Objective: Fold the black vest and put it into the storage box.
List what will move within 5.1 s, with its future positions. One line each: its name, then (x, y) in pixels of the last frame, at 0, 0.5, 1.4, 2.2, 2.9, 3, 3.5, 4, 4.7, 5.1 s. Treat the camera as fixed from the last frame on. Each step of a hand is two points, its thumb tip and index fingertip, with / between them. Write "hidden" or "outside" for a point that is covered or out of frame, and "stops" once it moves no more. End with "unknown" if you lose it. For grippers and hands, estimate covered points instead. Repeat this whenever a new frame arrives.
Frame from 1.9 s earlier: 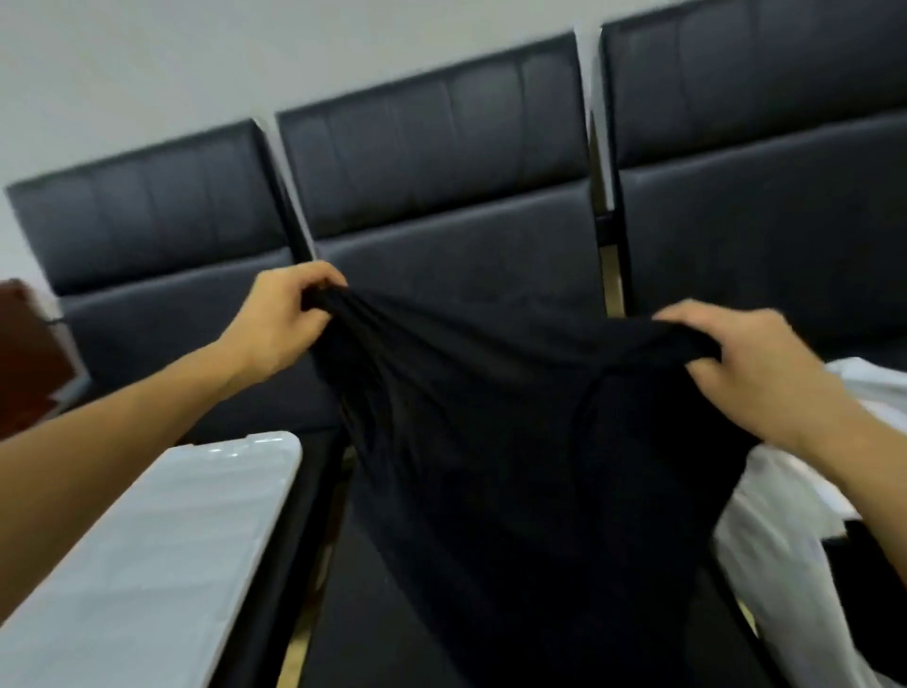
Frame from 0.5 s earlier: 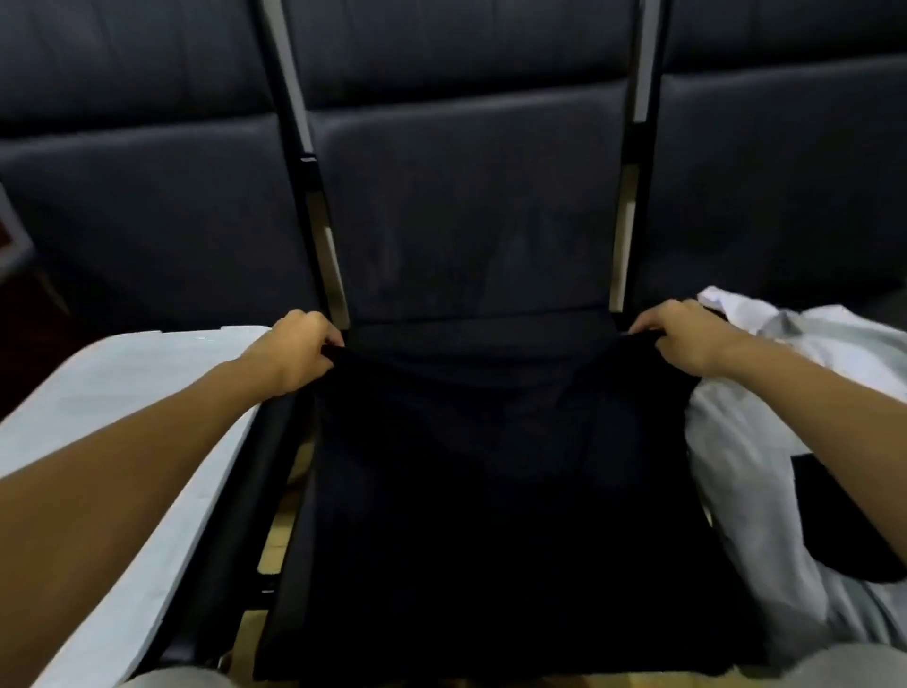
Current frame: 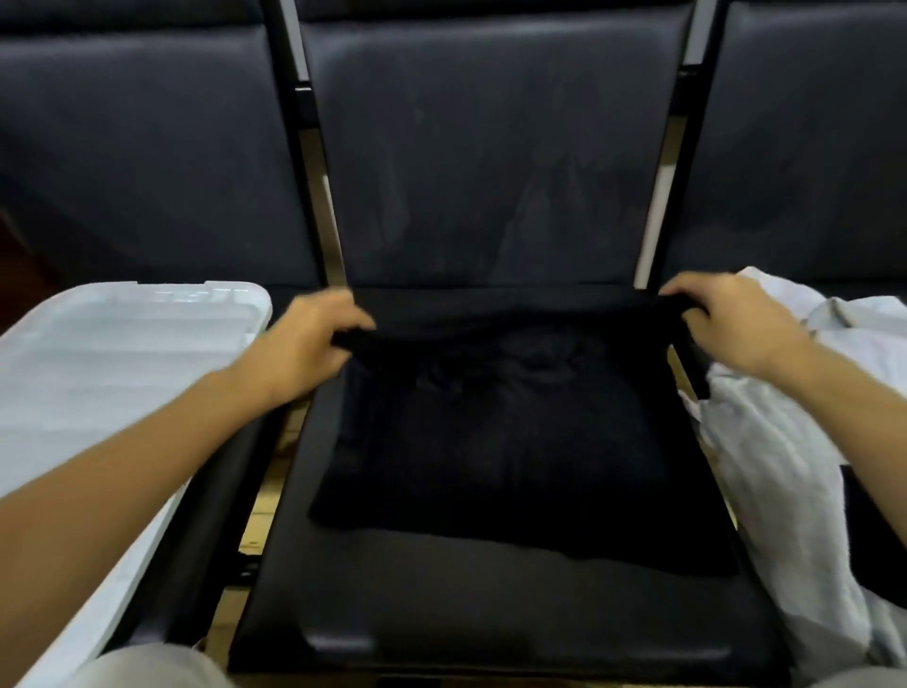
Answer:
black vest: (517, 433) (526, 447) (627, 488) (383, 473) outside outside outside hidden hidden hidden
black vest: (879, 546) (879, 546) (879, 546) (879, 546) (879, 546) (879, 546) (879, 546) (879, 546) outside outside
left hand: (337, 350)/(372, 334) (384, 497)/(400, 469) (617, 348)/(601, 315) (317, 445)/(315, 405) outside outside outside (343, 498)/(350, 513) (652, 445)/(656, 459) (739, 475)/(730, 350)
right hand: (696, 318)/(658, 298) (495, 518)/(500, 442) (709, 471)/(741, 446) (453, 469)/(494, 431) outside outside outside (383, 498)/(395, 494) outside unknown

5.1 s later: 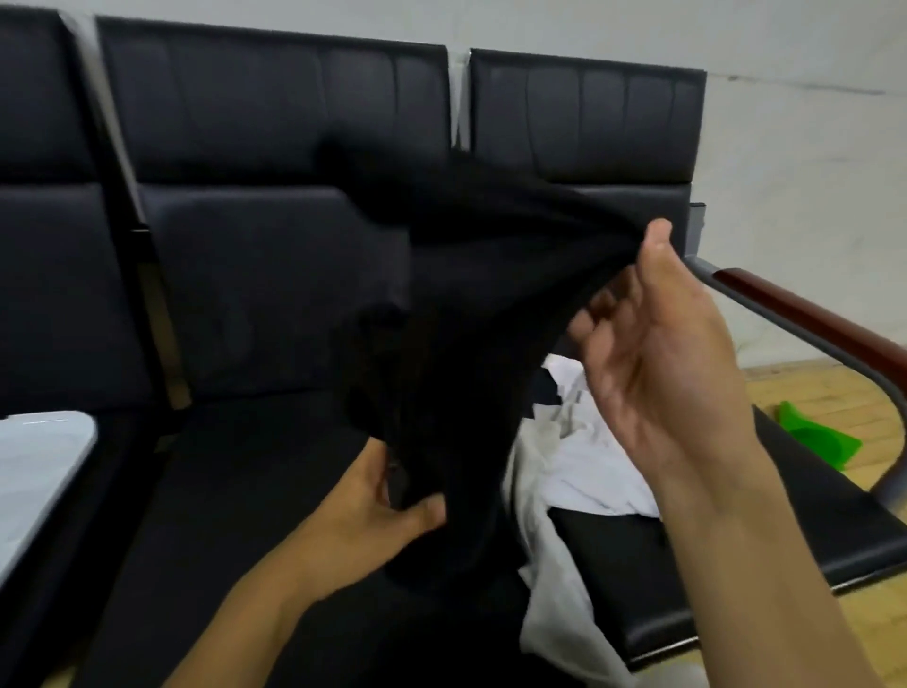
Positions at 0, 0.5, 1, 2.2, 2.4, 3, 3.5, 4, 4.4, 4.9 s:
black vest: (461, 340) (348, 504) (275, 550) (287, 572) (319, 540) (333, 561) (148, 433) (308, 591) (326, 532) (392, 512)
left hand: (458, 500)/(441, 413) (314, 470)/(332, 441) (287, 404)/(299, 391) (320, 490)/(319, 474) (295, 527)/(288, 538) (157, 581)/(168, 580) outside (147, 627)/(141, 612) (371, 539)/(376, 492) (466, 442)/(440, 406)
right hand: (643, 226)/(575, 218) (507, 379)/(494, 403) (369, 463)/(362, 433) (303, 502)/(292, 482) (390, 409)/(381, 425) (463, 434)/(466, 446) (441, 339)/(411, 309) (445, 539)/(453, 539) (480, 466)/(498, 440) (535, 476)/(558, 479)

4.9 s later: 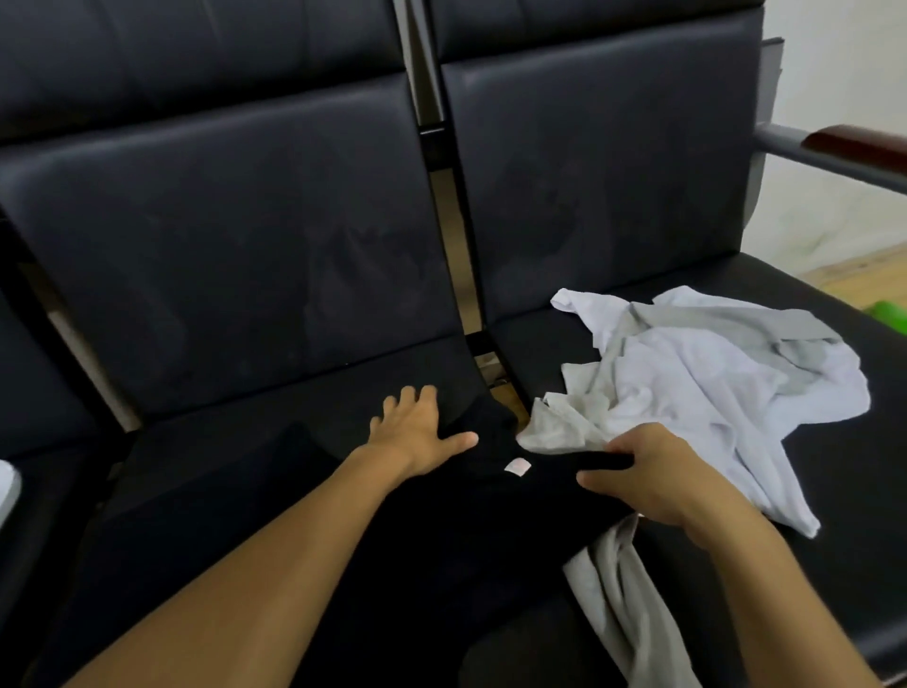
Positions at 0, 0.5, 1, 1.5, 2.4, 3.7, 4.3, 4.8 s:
black vest: (376, 560) (403, 535) (245, 677) (276, 672) hidden (225, 556) (271, 613) outside
left hand: (475, 434)/(437, 388) (436, 331)/(435, 320) (151, 490)/(177, 470) (289, 449)/(310, 448) unknown
right hand: (574, 478)/(608, 480) (544, 417)/(568, 460) (444, 648)/(468, 598) (418, 602)/(437, 595) unknown

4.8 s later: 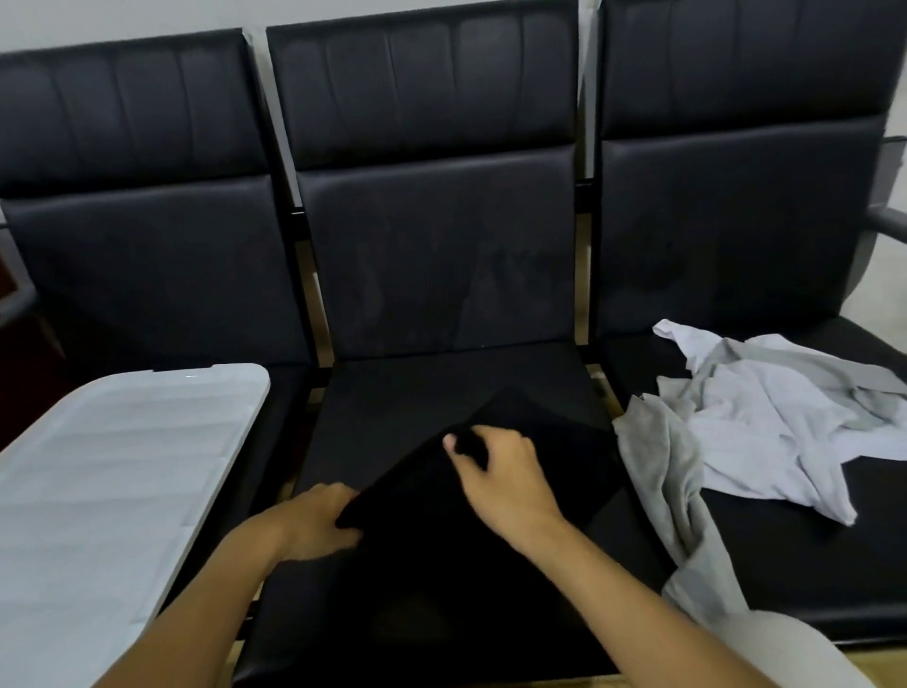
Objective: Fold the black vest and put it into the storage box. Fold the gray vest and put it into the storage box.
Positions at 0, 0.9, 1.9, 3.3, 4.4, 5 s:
black vest: (468, 489) (489, 494) outside hidden hidden hidden
gray vest: (673, 496) (673, 496) (673, 496) (673, 496) (549, 442) (497, 418)
left hand: (360, 538)/(363, 535) (456, 460)/(440, 433) outside (573, 498)/(574, 511) (495, 390)/(476, 398) (343, 359)/(376, 372)
right hand: (449, 436)/(448, 456) (537, 473)/(560, 444) outside (751, 446)/(810, 466) (610, 341)/(543, 361) (637, 326)/(627, 374)

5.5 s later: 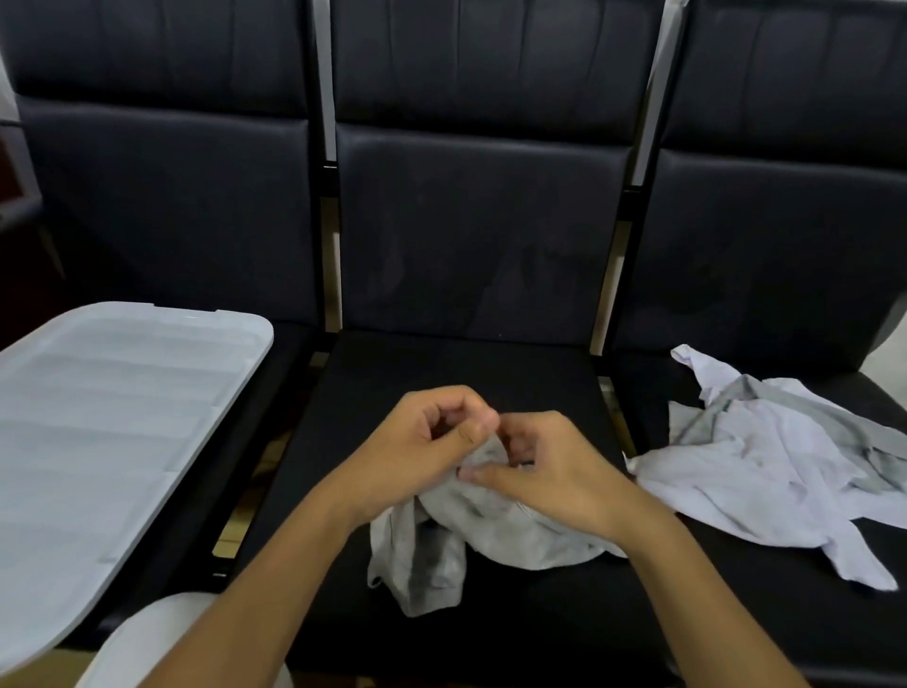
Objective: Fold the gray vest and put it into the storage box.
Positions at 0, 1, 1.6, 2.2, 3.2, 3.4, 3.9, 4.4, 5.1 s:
gray vest: (482, 525) (468, 524) (465, 544) (427, 520) (478, 484) (442, 288) (419, 495) (446, 448) (567, 445)
left hand: (502, 423)/(500, 440) (470, 388)/(468, 376) (449, 448)/(443, 453) (313, 379)/(350, 362) (244, 370)/(274, 346) (97, 241)/(113, 172) (265, 566)/(268, 510) (523, 478)/(537, 468) (605, 386)/(605, 393)
right hand: (462, 469)/(471, 468) (456, 379)/(455, 415) (487, 496)/(542, 510) (576, 386)/(590, 415) (705, 363)/(664, 340) (796, 264)/(790, 185) (568, 568)/(559, 567) (567, 443)/(580, 433) (713, 445)/(712, 449)

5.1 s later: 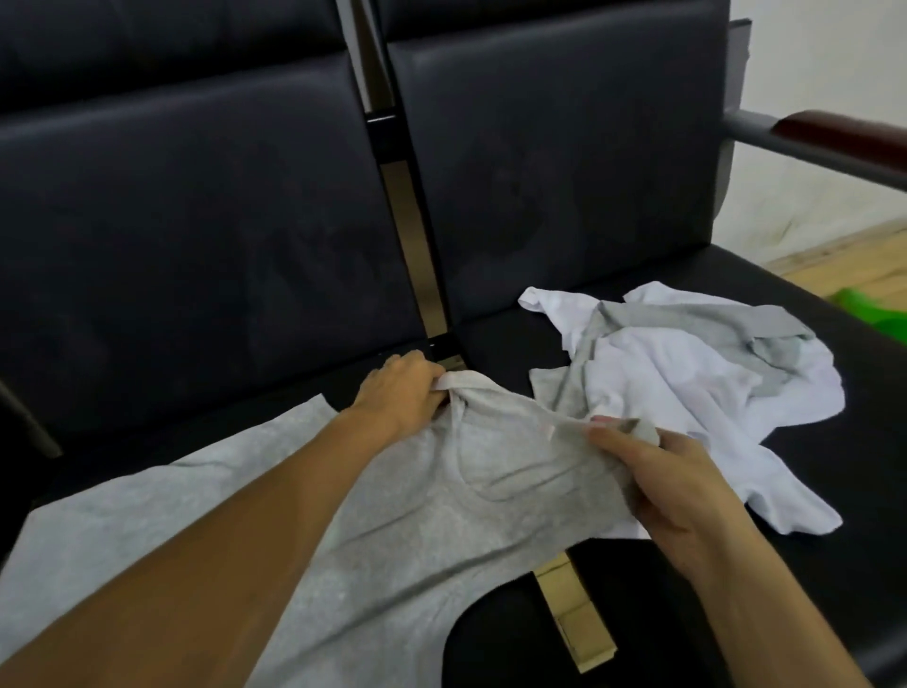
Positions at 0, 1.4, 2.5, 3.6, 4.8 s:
gray vest: (376, 539) (178, 669) outside outside outside
left hand: (442, 388)/(444, 398) (128, 502)/(161, 447) outside outside outside
right hand: (577, 433)/(581, 433) (334, 676)/(330, 668) (499, 319)/(503, 395) (399, 413)/(389, 429) outside

